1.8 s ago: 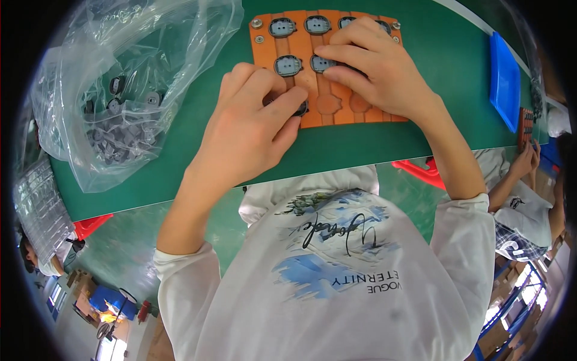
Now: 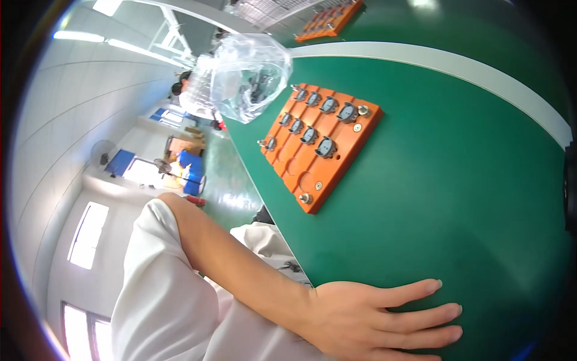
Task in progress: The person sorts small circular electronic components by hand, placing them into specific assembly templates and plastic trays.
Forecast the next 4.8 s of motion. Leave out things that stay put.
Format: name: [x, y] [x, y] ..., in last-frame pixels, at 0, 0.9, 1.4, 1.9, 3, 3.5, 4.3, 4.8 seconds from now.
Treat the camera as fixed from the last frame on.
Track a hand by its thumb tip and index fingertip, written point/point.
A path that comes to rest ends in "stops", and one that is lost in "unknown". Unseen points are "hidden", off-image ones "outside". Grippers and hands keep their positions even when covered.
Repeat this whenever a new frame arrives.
round grey component: hidden hidden [285, 289] [294, 165] [242, 170] [235, 169] [224, 167] [264, 171]
left hand: [400, 347]/[433, 346] outside/[439, 360] [250, 107]/[257, 95] [261, 88]/[267, 80] [252, 101]/[253, 90] [267, 165]/[265, 154] [226, 137]/[237, 146] [266, 113]/[269, 115]

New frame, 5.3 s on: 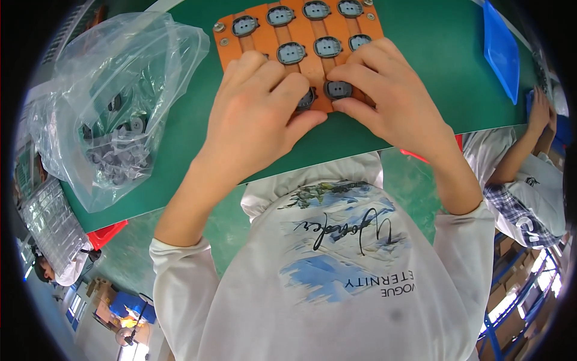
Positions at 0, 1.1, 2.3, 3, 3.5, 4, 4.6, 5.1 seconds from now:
orange assembly template: [305, 56] [305, 56] [305, 56] [305, 56] [305, 56] [305, 56] [305, 56] outside
round grey component: [263, 105] [263, 105] [263, 105] [263, 105] [263, 105] [263, 105] [231, 49] [209, 12]
round grey component: [338, 88] [335, 91] [327, 88] [327, 88] [327, 88] [327, 88] [327, 88] outside
round grey component: [306, 97] [306, 97] hidden hidden [289, 96] [289, 96] [289, 96] outside
round grey component: hidden hidden [121, 127] [387, 75] [355, 83] [357, 83] [357, 83] outside
left hand: [299, 114]/[304, 85] [299, 111]/[306, 89] [299, 110]/[306, 97] [324, 142]/[345, 70] [248, 109]/[218, 61] [261, 122]/[228, 69] [291, 121]/[285, 50] [250, 25]/outside
right hand: [346, 101]/[337, 78] [339, 100]/[330, 81] [132, 119]/[124, 115] [393, 91]/[388, 63] [365, 94]/[357, 69] [364, 119]/[357, 70] [366, 119]/[361, 87] outside

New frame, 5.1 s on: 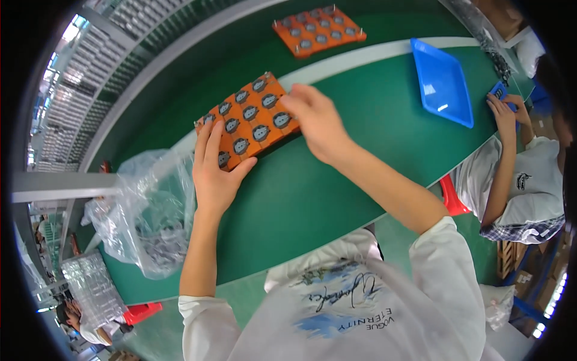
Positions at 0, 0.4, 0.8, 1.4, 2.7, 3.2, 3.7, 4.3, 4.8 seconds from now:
orange assembly template: [245, 119] [207, 85] [195, 95] [195, 95] [195, 95] [195, 95] [195, 95] [195, 95] hidden
blue plastic tray: [442, 82] [442, 82] [414, 106] [320, 188] stops
clear plastic bag of components: [144, 213] [144, 213] [144, 213] [144, 213] [199, 191] [188, 197] [156, 225] stops
round grey component: [223, 160] [188, 116] hidden hidden hidden hidden hidden hidden hidden
round grey component: [261, 133] [214, 97] [210, 96] [210, 96] [210, 96] [210, 96] hidden hidden hidden
round grey component: [241, 145] [200, 107] [196, 106] [196, 106] [196, 106] [196, 106] hidden hidden hidden
round grey component: [281, 120] [229, 88] [224, 87] [224, 87] [224, 87] [224, 87] hidden hidden hidden
handful of grey components: hidden hidden hidden hidden hidden [180, 214] [208, 207] [322, 188] [327, 195]
left hand: [250, 161]/[221, 121] [208, 119]/[190, 89] [152, 215]/[147, 211] [105, 255]/[100, 236] [156, 223]/[156, 215] [129, 231]/[133, 226] [131, 304]/[127, 302] [298, 205]/[299, 188] [275, 191]/[276, 176]
right hand: [284, 96]/[289, 86] [244, 69]/[253, 59] [408, 149]/[410, 129] [219, 225]/[202, 230] [206, 233]/[183, 224] [209, 233]/[196, 225] [238, 210]/[220, 196] [332, 203]/[314, 179] [308, 192]/[302, 179]

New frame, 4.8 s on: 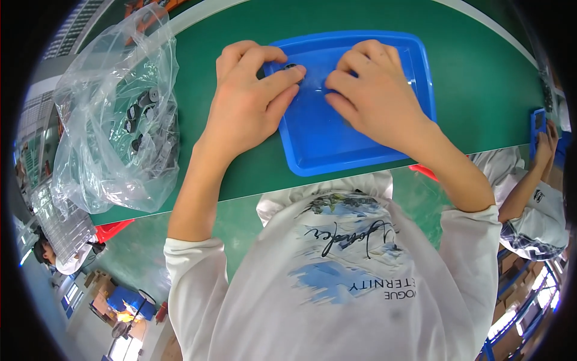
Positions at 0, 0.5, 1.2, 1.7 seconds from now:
handful of grey components: [368, 111] [375, 122] stops
round grey component: hidden [328, 75] [316, 57] [366, 54]
left hand: [289, 89]/[298, 68] [287, 81]/[292, 71] [292, 72]/[291, 61] [311, 62]/[324, 53]
right hand: [332, 103]/[330, 83] [328, 86]/[333, 62] [341, 67]/[335, 47] [385, 77]/[375, 62]

